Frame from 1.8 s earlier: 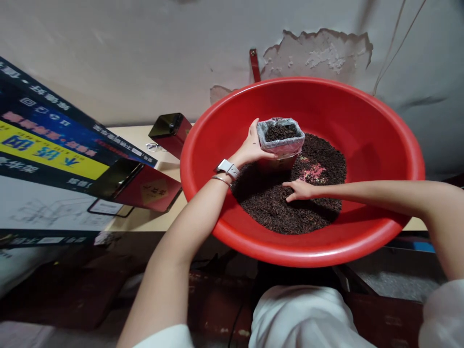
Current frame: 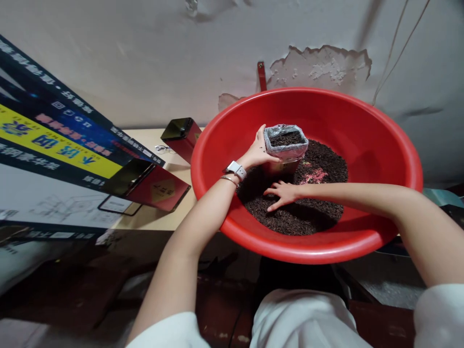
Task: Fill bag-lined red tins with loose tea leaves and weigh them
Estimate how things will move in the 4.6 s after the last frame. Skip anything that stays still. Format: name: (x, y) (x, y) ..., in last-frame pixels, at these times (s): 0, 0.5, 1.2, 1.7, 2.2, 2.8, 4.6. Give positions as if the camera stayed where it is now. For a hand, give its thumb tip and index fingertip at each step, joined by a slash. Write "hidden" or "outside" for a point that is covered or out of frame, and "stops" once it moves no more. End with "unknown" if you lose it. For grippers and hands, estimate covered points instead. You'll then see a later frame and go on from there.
clear plastic liner bag: (286, 141) (286, 142) (286, 141) (284, 146) (281, 146) (282, 147) (282, 126)
left hand: (281, 162)/(266, 121) (281, 162)/(266, 121) (283, 162)/(265, 122) (287, 150)/(276, 123) (259, 127)/(254, 121) (255, 164)/(247, 139) (288, 150)/(267, 131)
right hand: (270, 213)/(264, 195) (278, 210)/(274, 202) (290, 101)/(293, 116) (299, 144)/(295, 145) (319, 143)/(315, 144) (299, 142)/(297, 152) (345, 118)/(342, 128)

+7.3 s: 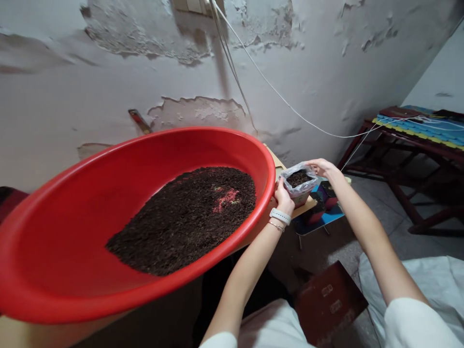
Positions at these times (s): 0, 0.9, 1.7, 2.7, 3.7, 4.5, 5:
clear plastic liner bag: (299, 180) (300, 171) (300, 170) (298, 179) (294, 180) (301, 181) hidden
black tin lid with gold emblem: hidden hidden hidden hidden (280, 171) (300, 151) (299, 176)
right hand: (302, 164)/(308, 165) (321, 156)/(324, 154) (315, 177)/(310, 161) (298, 174)/(300, 175) unknown

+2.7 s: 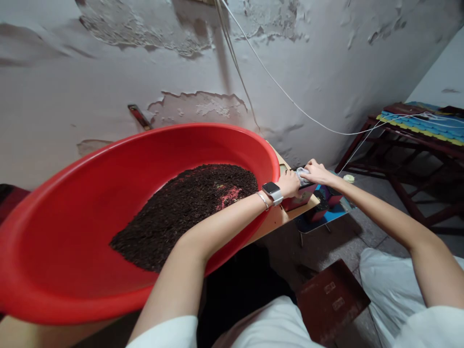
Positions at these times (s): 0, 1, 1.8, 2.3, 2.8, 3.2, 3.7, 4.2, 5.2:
black tin lid with gold emblem: hidden (283, 169) (304, 148) (304, 174) (301, 176) (297, 177) hidden hidden (302, 178)
left hand: (300, 196)/(296, 178) (307, 191)/(306, 180) (311, 190)/(307, 180) (295, 168)/(293, 168) (319, 246)/(314, 223) (327, 243)/(319, 218) (306, 166)/(297, 157) (307, 168)/(291, 163) (291, 208)/(280, 194)

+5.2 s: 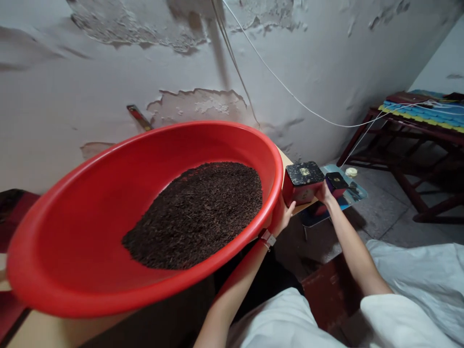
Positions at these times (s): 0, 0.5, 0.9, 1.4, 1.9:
red tea tin: (302, 186) (305, 193) (308, 213) (311, 232) (315, 217)
black tin lid with gold emblem: (304, 173) (304, 180) (306, 204) (308, 227) (315, 215)
left hand: (295, 202)/(283, 189) (290, 199)/(282, 191) (288, 213)/(282, 203) (288, 215)/(283, 205) (289, 217)/(285, 207)
right hand: (322, 175)/(305, 178) (306, 201)/(311, 180) unknown

